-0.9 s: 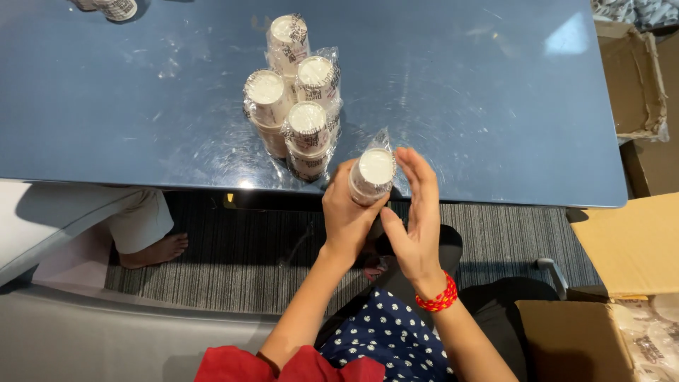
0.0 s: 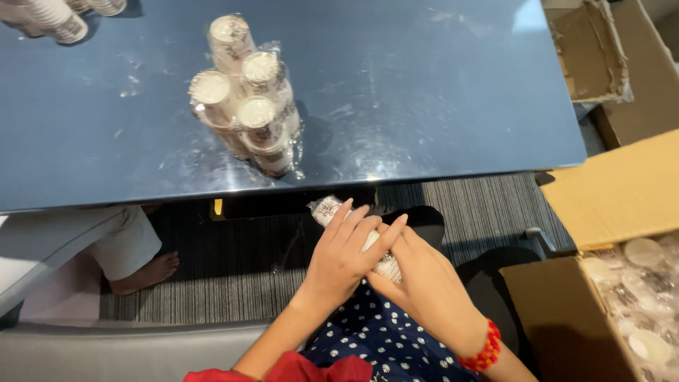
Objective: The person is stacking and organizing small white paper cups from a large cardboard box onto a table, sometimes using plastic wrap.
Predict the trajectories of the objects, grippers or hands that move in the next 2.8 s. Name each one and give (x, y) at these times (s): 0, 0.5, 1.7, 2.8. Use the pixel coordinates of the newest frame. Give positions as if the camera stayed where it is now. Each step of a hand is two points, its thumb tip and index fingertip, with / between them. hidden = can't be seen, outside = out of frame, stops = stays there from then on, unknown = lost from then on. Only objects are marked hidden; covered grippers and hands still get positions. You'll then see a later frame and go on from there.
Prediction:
plastic-wrapped stack of white paper cups: (359, 238) (440, 277) (453, 283) (442, 278)
left hand: (375, 244)/(399, 211) (447, 296)/(442, 252) (459, 294)/(463, 259) (440, 296)/(446, 230)
right hand: (369, 274)/(379, 226) (434, 309)/(443, 288) (478, 283)/(480, 269) (437, 295)/(444, 277)

